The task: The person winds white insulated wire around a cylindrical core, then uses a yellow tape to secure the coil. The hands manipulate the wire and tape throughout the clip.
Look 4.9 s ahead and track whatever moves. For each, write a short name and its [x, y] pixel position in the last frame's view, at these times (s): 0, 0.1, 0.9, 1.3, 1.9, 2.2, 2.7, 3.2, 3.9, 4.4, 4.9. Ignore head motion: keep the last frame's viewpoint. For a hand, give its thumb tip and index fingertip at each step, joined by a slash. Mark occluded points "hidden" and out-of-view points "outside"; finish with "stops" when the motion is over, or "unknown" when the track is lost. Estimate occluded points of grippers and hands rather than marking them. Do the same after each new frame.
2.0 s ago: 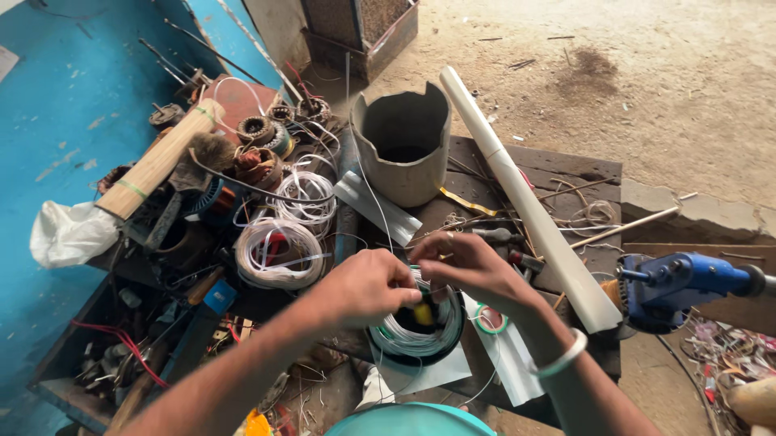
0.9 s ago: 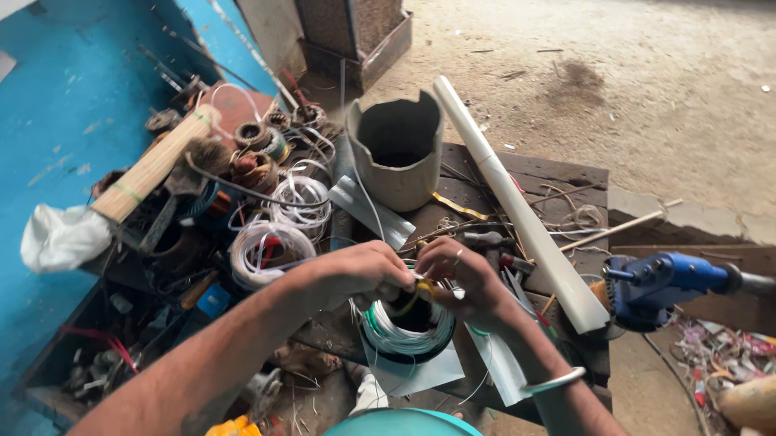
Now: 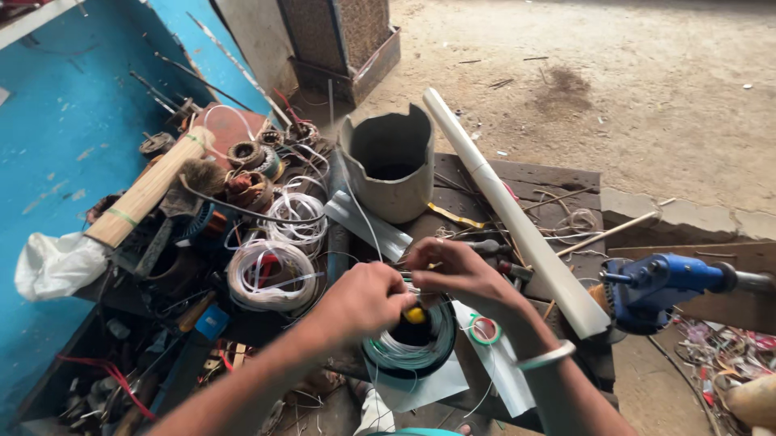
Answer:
yellow tape: [415, 315] [429, 298] [415, 299] [430, 290] [432, 296] [444, 279] [419, 302] [425, 247] [420, 283] [409, 244] [391, 300]
insulated coil lead wire: [409, 281] [407, 287] [402, 265] [406, 283] [411, 281] [411, 285] [409, 273] [406, 274] [401, 274] [415, 269] [386, 275]
left hand: [409, 294]/[404, 300] [404, 287]/[404, 306] [406, 283]/[401, 280] [405, 281]/[407, 295] [409, 276]/[406, 294] [404, 281]/[403, 294] [409, 275]/[399, 290] [408, 286]/[396, 278] [390, 283]/[396, 279] [404, 240]/[397, 244] [379, 230]/[377, 252]
right hand: [415, 280]/[411, 271] [420, 294]/[417, 274] [405, 266]/[403, 262] [411, 292]/[416, 279] [423, 289]/[416, 262] [421, 276]/[419, 274] [417, 274]/[413, 256] [412, 259]/[416, 265] [417, 287]/[413, 278] [420, 284]/[413, 274] [407, 283]/[397, 273]

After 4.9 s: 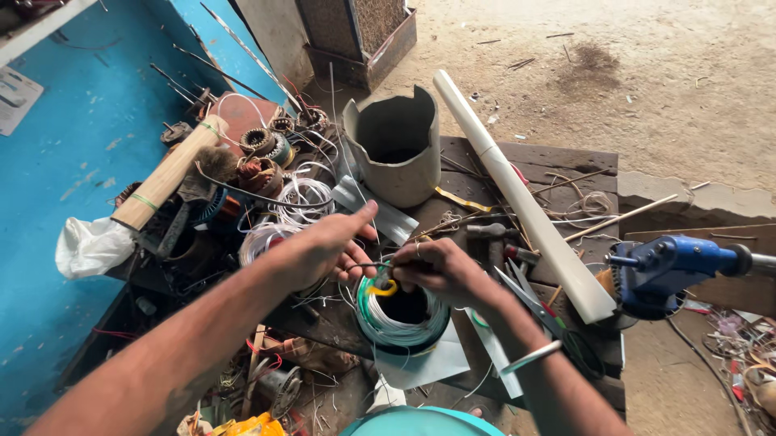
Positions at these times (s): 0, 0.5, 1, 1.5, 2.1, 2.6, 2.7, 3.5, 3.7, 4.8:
yellow tape: [382, 288] [416, 288] [385, 242] [391, 292] [365, 241] [384, 294] [402, 303] [376, 268] [381, 274] [405, 304]
insulated coil lead wire: [377, 264] [407, 260] [387, 265] [409, 262] [386, 265] [396, 267] [401, 267] [379, 268] [380, 268] [400, 265]
left hand: [373, 221]/[372, 242] [399, 271]/[402, 263] [389, 251]/[376, 269] [391, 270]/[414, 253] [385, 256]/[373, 269] [381, 275]/[398, 259] [395, 283]/[403, 272] [389, 256]/[373, 270] [383, 248]/[378, 262] [371, 310]/[396, 278]
right hand: [397, 272]/[389, 262] [421, 264]/[415, 251] [394, 279]/[388, 266] [423, 263]/[415, 253] [394, 279]/[390, 260] [414, 264]/[406, 261] [419, 262]/[413, 254] [385, 275]/[387, 257] [389, 276]/[394, 253] [409, 266]/[404, 262]

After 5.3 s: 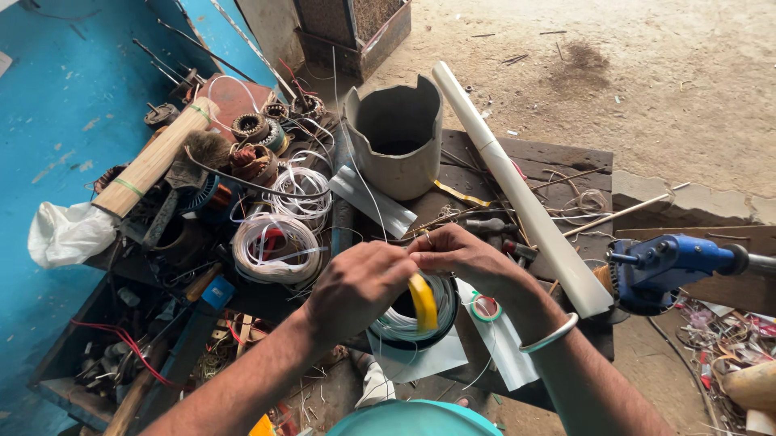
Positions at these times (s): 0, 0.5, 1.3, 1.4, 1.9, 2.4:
yellow tape: [423, 302] [386, 236] [379, 230] [391, 238] [407, 305] [393, 226]
insulated coil lead wire: [409, 256] [388, 266] stops
left hand: [406, 268]/[407, 260] [397, 255]/[386, 270] [388, 235]/[384, 250] [391, 248]/[380, 261] [379, 287]/[383, 258] [394, 238]/[389, 249]
right hand: [417, 257]/[413, 253] [403, 276]/[398, 257] [403, 269]/[397, 260] [402, 277]/[403, 259] [416, 261]/[409, 259] [409, 271]/[408, 263]

